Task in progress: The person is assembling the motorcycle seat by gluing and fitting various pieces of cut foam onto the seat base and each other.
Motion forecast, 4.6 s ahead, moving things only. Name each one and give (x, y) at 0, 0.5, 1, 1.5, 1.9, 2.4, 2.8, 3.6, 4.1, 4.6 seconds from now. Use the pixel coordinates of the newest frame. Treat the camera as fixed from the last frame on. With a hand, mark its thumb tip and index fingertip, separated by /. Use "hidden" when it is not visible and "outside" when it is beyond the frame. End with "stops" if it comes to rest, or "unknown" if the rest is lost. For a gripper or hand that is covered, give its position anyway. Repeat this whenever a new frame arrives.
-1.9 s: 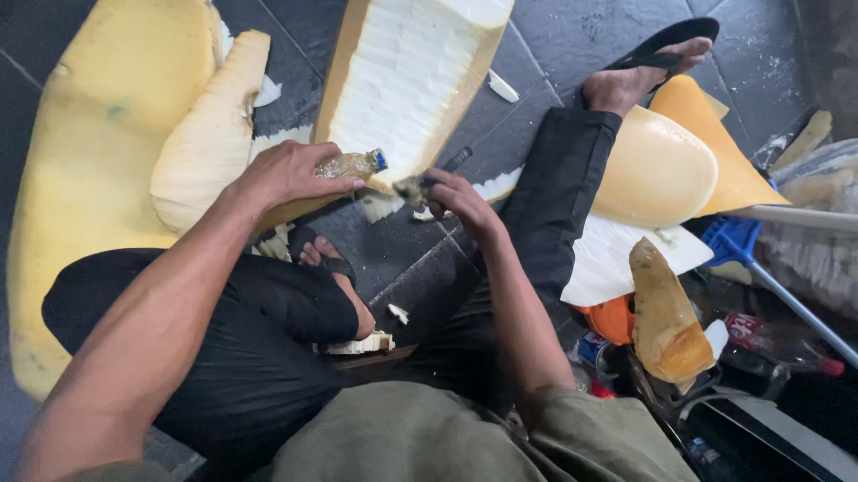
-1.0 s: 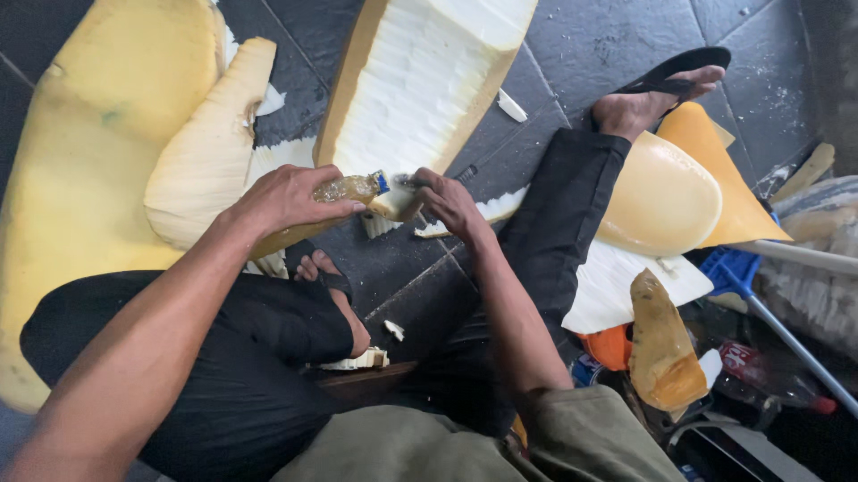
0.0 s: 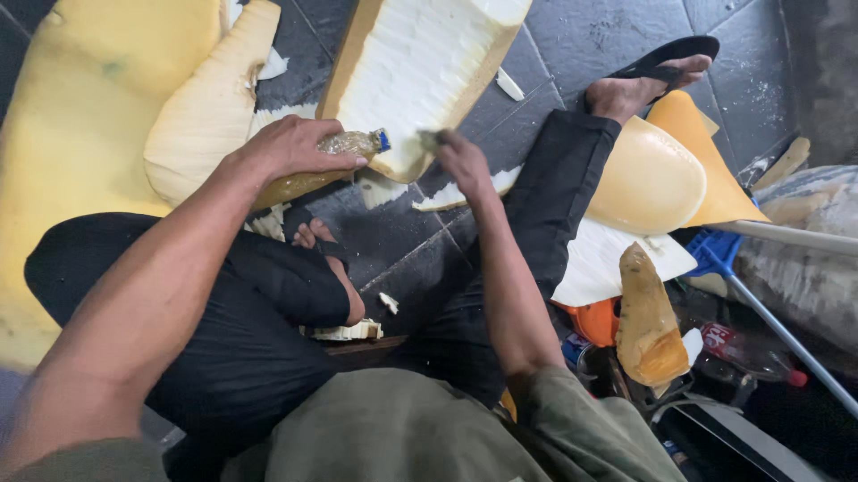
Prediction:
small dark glue spreader: (433, 141) (456, 97) (408, 148) (421, 158) (389, 182) (467, 82) (406, 164) (449, 67) (549, 34) (518, 54)
right hand: (437, 159)/(436, 148) (461, 116)/(450, 122) (419, 158)/(408, 154) (450, 149)/(444, 157) (410, 179)/(399, 182) (464, 95)/(456, 87) (425, 168)/(414, 170) (453, 76)/(444, 61) (548, 53)/(539, 40) (515, 73)/(506, 61)

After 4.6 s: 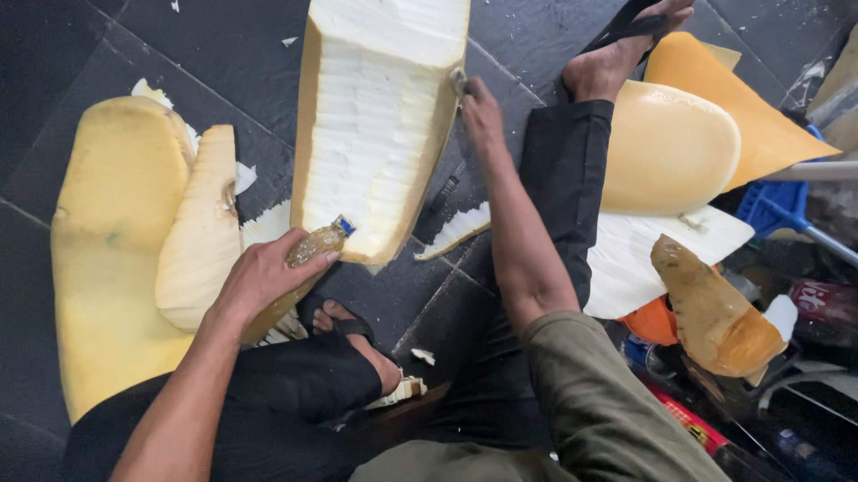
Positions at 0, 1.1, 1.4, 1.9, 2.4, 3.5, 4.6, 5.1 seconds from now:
plastic bottle of amber glue: (303, 265) (292, 272) (294, 266) (295, 293) (307, 354) (621, 366) (606, 381) (606, 381)
small dark glue spreader: (459, 83) (469, 208) (466, 149) (407, 294) (318, 417) (680, 381) (647, 388) (647, 388)
carved white and tan foam seat: (383, 94) (383, 94) (383, 94) (383, 94) (383, 94) (366, 142) (405, 95) (405, 95)
long tapered beige and orange foam piece: (201, 234) (201, 234) (201, 234) (201, 234) (201, 234) (201, 234) (176, 198) (375, 206)
left hand: (334, 268)/(310, 258) (325, 276)/(300, 254) (327, 265)/(305, 253) (332, 298)/(310, 251) (356, 341)/(330, 293) (312, 246)/(318, 220) (183, 228)/(152, 208) (378, 264)/(359, 234)
right hand: (461, 104)/(451, 93) (467, 206)/(459, 194) (456, 157)/(450, 146) (438, 285)/(424, 261) (392, 362)/(360, 352) (615, 345)/(642, 351) (598, 460)/(688, 452) (544, 366)/(563, 314)

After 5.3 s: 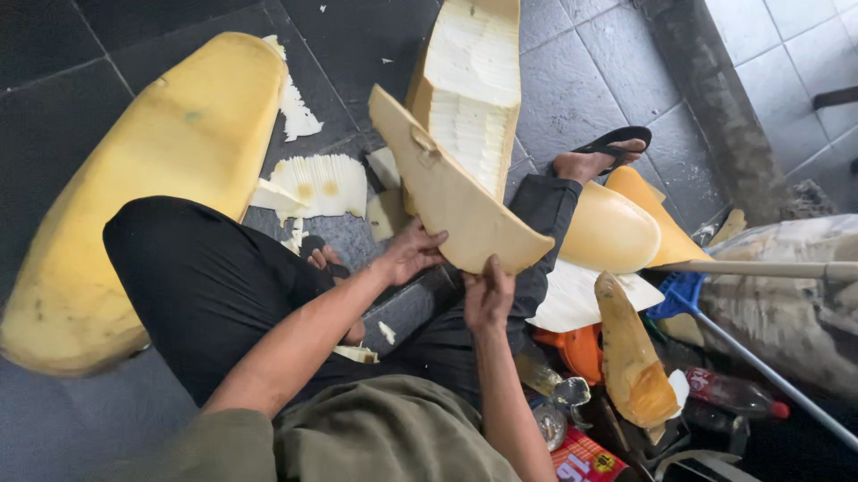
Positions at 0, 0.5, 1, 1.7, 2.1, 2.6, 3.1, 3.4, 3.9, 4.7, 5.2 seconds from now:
long tapered beige and orange foam piece: (456, 194) (500, 200) (453, 146) (442, 144) (448, 145) (443, 146) (438, 150) (437, 145) (436, 142) (439, 141) (441, 136)
left hand: (456, 236)/(449, 222) (465, 231)/(473, 180) (462, 152)/(442, 136) (438, 156)/(416, 140) (446, 173)/(424, 153) (442, 182)/(422, 152) (440, 211)/(443, 243) (446, 222)/(455, 237) (446, 213)/(458, 229) (424, 206)/(427, 213) (426, 209)/(427, 215)
right hand: (495, 259)/(506, 245) (556, 176)/(568, 148) (462, 169)/(476, 136) (444, 174)/(451, 150) (454, 176)/(459, 152) (447, 180)/(457, 155) (427, 215)/(433, 177) (426, 208)/(433, 166) (427, 206)/(436, 170) (427, 167)/(437, 140) (415, 166)/(430, 142)

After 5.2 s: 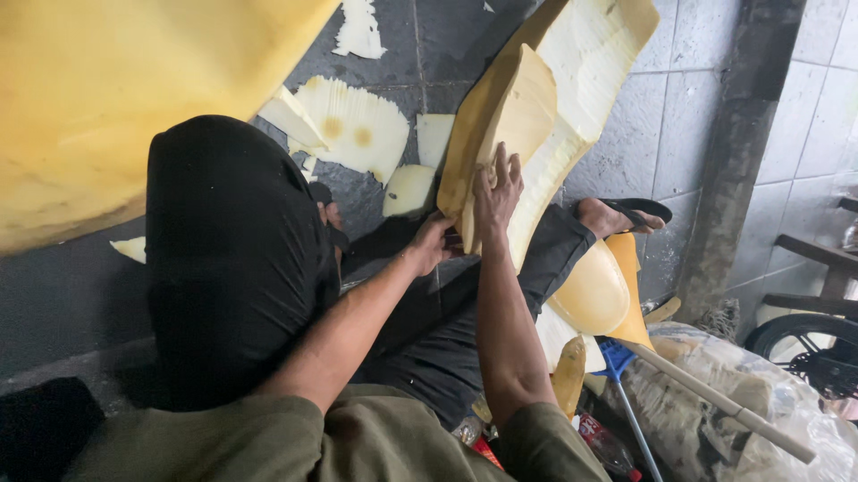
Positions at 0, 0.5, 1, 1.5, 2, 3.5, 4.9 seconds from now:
long tapered beige and orange foam piece: (513, 134) (509, 127) (512, 129) (511, 129) (513, 113) outside (364, 103)
ribbed white foam piece with brown marks: (349, 127) (349, 127) (349, 127) (349, 127) (349, 127) (349, 127) (415, 171)
left hand: (466, 213)/(455, 209) (462, 210)/(457, 205) (455, 197)/(463, 225) (476, 224)/(470, 254) (544, 124)/(555, 102) outside (443, 189)/(434, 156)
right hand: (479, 164)/(504, 141) (478, 159)/(501, 133) (480, 165)/(499, 136) (477, 164)/(493, 137) (486, 164)/(497, 139) (475, 318)/(479, 297) (458, 251)/(464, 221)

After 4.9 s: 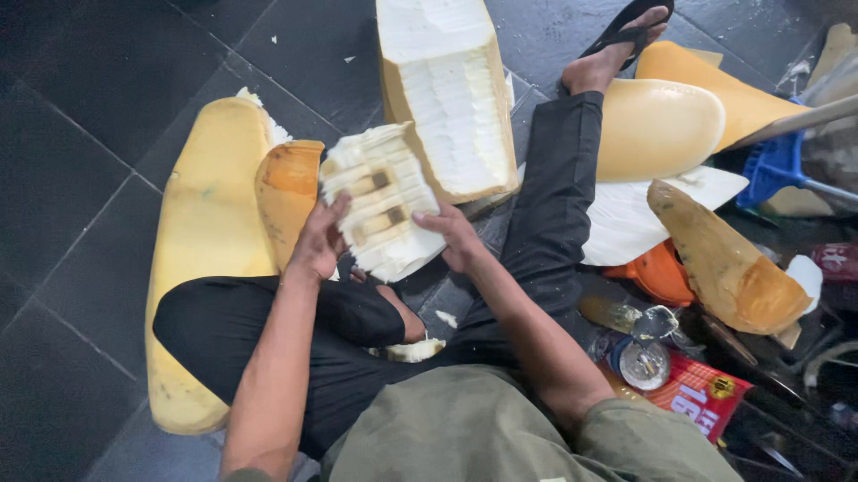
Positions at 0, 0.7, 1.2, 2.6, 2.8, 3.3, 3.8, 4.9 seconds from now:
carved white and tan foam seat: (442, 74) (426, 65) (397, 76) stops
ribbed white foam piece with brown marks: (382, 201) (302, 187) (331, 205) (510, 222) (512, 222) (518, 227) (517, 227) (472, 161)
long knife with black handle: hidden hidden (471, 166) (511, 189) (514, 190) (517, 175) (519, 209) (486, 176)
left hand: (349, 199)/(343, 185) (282, 174)/(274, 175) (312, 160)/(307, 165) (507, 185)/(494, 176) (508, 177)/(493, 166) (516, 181)/(500, 183) (510, 172)/(498, 172) (470, 161)/(460, 160)
right hand: (411, 225)/(411, 201) (476, 185)/(464, 184) (463, 158)/(482, 152) (527, 263)/(527, 237) (525, 263)/(527, 237) (527, 245)/(531, 213) (532, 279)/(532, 251) (509, 258)/(507, 230)

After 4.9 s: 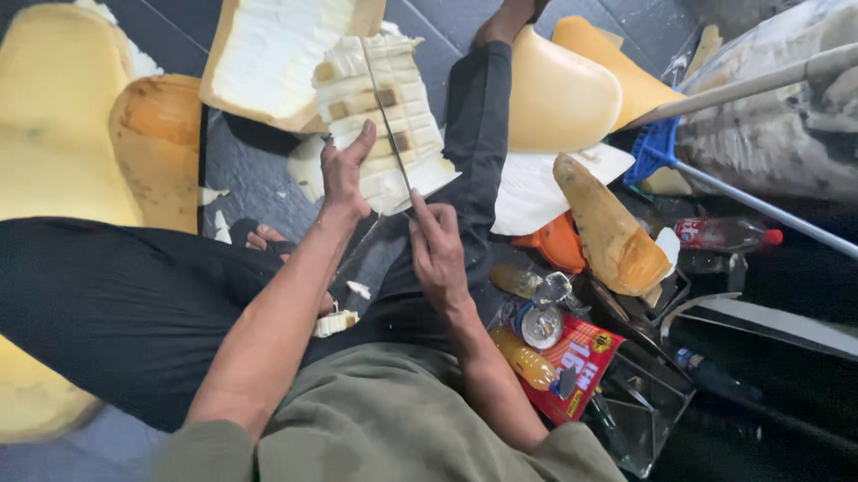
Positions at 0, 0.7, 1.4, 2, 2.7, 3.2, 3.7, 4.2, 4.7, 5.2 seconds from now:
carved white and tan foam seat: (284, 37) (284, 37) (284, 37) (284, 37) outside (271, 11) (385, 32) stops
ribbed white foam piece with brown marks: (382, 123) (276, 117) (376, 166) (358, 194) (441, 214) (444, 166) (400, 133) (398, 139) (433, 114) (396, 104)
long knife with black handle: (393, 141) (403, 185) (403, 162) (398, 153) (405, 188) stops
left hand: (377, 123)/(366, 121) (266, 111)/(287, 108) (349, 180)/(336, 128) (357, 174)/(343, 133) (239, 86)/(250, 108) (361, 154)/(365, 132) (326, 140)/(323, 125) (393, 148)/(390, 99) (349, 116)/(353, 77) (364, 108)/(379, 82)
right hand: (418, 230)/(415, 201) (409, 212)/(425, 171) (384, 190)/(353, 186) (373, 193)/(365, 174) (446, 213)/(443, 190) (458, 160)/(454, 149) (406, 157)/(392, 147) (409, 144)/(410, 139) (440, 123)/(439, 116) (405, 102)/(408, 87)

